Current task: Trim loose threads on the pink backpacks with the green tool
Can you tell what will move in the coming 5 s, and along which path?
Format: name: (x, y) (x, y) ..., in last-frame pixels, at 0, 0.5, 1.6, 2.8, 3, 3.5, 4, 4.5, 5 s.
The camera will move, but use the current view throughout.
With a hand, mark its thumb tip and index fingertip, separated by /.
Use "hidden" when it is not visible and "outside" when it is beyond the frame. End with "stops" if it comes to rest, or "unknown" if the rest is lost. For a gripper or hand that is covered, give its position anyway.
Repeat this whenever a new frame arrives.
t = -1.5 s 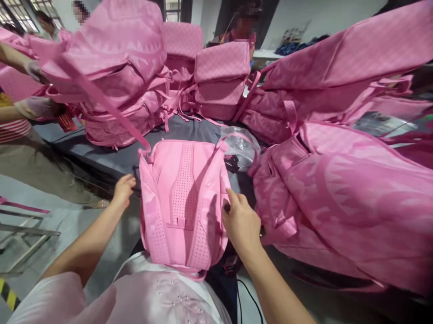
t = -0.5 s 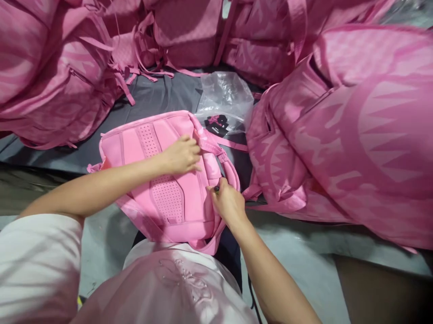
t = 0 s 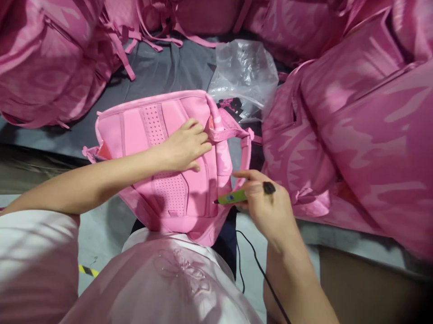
pink patterned backpack: (166, 164) (162, 160) (167, 169) (192, 187) (199, 215) (186, 203) (190, 195) (186, 193) (185, 193)
green pen-shaped thread trimming tool: (240, 195) (240, 175) (233, 172) (240, 216) (206, 210) (194, 201) (203, 176) (193, 174) (191, 174)
left hand: (202, 170)/(203, 154) (202, 170)/(200, 166) (204, 165)/(199, 162) (203, 191)/(186, 179) (184, 187)/(177, 185) (177, 164)/(195, 119) (180, 157)/(202, 127) (183, 155)/(200, 126) (183, 155)/(201, 127)
right hand: (247, 176)/(229, 175) (222, 164)/(226, 168) (216, 164)/(219, 166) (212, 196)/(214, 186) (200, 196)/(187, 191) (178, 203)/(176, 192) (188, 181)/(186, 171) (187, 176)/(181, 172) (183, 175)/(179, 172)

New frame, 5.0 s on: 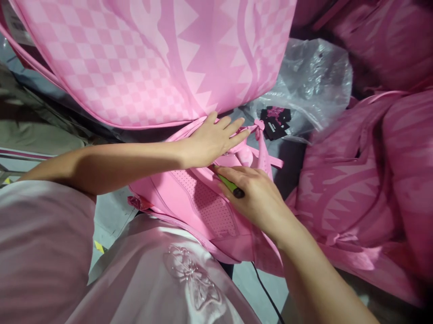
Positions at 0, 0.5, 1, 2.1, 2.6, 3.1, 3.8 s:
pink patterned backpack: (210, 198) (212, 198) (212, 200) (221, 209) (224, 206) (222, 208) (217, 205)
green pen-shaped thread trimming tool: (229, 183) (233, 187) (228, 183) (203, 177) (209, 179) (207, 177) (200, 177)
left hand: (220, 157)/(254, 131) (218, 149)/(252, 130) (217, 152)/(250, 131) (188, 156)/(226, 123) (183, 149)/(227, 126) (179, 151)/(224, 126) (173, 147)/(217, 123)
right hand: (219, 180)/(213, 176) (224, 182)/(216, 175) (219, 180)/(213, 174) (199, 177)/(192, 163) (203, 181)/(196, 166) (199, 179)/(193, 163) (191, 175)/(187, 161)

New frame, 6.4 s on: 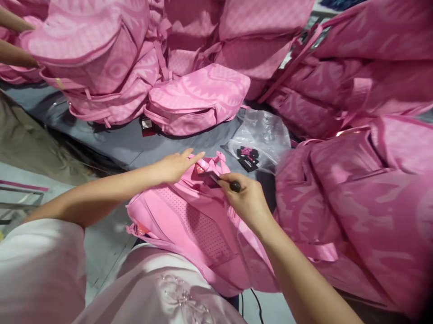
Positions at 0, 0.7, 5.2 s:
pink patterned backpack: (200, 227) (198, 225) outside
pink patterned backpack: (198, 99) (198, 99) (190, 225)
green pen-shaped thread trimming tool: (233, 186) (194, 190) hidden
left hand: (175, 170)/(203, 154) (171, 186)/(170, 159) unknown
right hand: (220, 182)/(214, 182) (191, 187)/(188, 189) (215, 211)/(205, 202)

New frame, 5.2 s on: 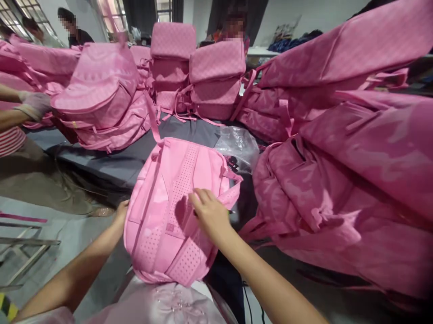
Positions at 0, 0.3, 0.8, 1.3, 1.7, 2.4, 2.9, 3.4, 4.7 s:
pink patterned backpack: (176, 209) (179, 205) (185, 196) (187, 194) (184, 189) (185, 184) (184, 184) (184, 183) (192, 198)
green pen-shaped thread trimming tool: hidden (229, 216) (226, 212) (230, 208) (243, 208) (238, 205) (232, 200) (232, 198) (218, 209)
right hand: (199, 205)/(192, 199) (203, 203)/(200, 202) (221, 206)/(225, 205) (224, 207)/(224, 204) (248, 191)/(236, 194) (222, 197)/(223, 199) (217, 195)/(219, 197) (217, 193)/(219, 197) (205, 200)/(202, 188)

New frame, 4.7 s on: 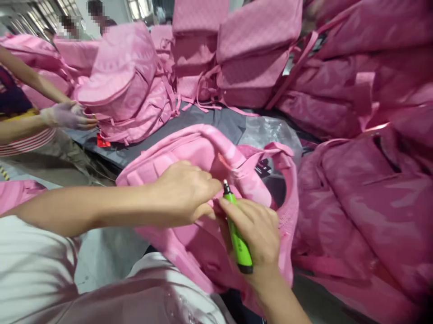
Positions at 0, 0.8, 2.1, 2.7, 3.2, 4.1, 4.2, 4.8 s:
pink patterned backpack: (203, 207) (198, 218) (197, 209) (196, 208) (198, 206) (200, 210) (200, 210) (206, 220)
green pen-shaped thread trimming tool: (237, 229) (218, 217) (219, 209) (219, 210) (219, 209) (212, 203) (211, 202) (198, 203)
left hand: (211, 206)/(204, 197) (201, 188)/(228, 163) (206, 182)/(233, 169) (206, 182)/(231, 168) (203, 182)/(226, 164) (204, 179)/(224, 164) (205, 182)/(225, 165) (184, 185)/(210, 159)
right hand: (221, 212)/(217, 198) (204, 213)/(207, 200) (213, 208)/(209, 200) (212, 209)/(210, 201) (213, 207)/(209, 200) (205, 199)/(203, 194) (204, 199)/(203, 193) (192, 202)/(189, 197)

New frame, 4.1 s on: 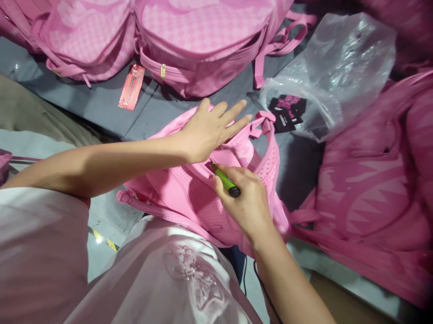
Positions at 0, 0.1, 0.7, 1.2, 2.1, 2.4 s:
pink patterned backpack: (206, 184) (206, 184) (213, 197) (216, 205) (209, 197) (210, 194)
green pen-shaped thread trimming tool: (225, 179) (223, 178) (206, 181) (202, 189) (200, 176) (189, 169)
left hand: (214, 143)/(250, 117) (215, 147)/(252, 119) (184, 153)/(229, 109) (179, 160)/(220, 111) (169, 146)/(215, 109) (171, 144)/(215, 111)
right hand: (215, 175)/(212, 165) (215, 176)/(212, 165) (198, 183)/(193, 173) (189, 189)/(183, 180) (192, 177)/(189, 165) (185, 171)/(179, 158)

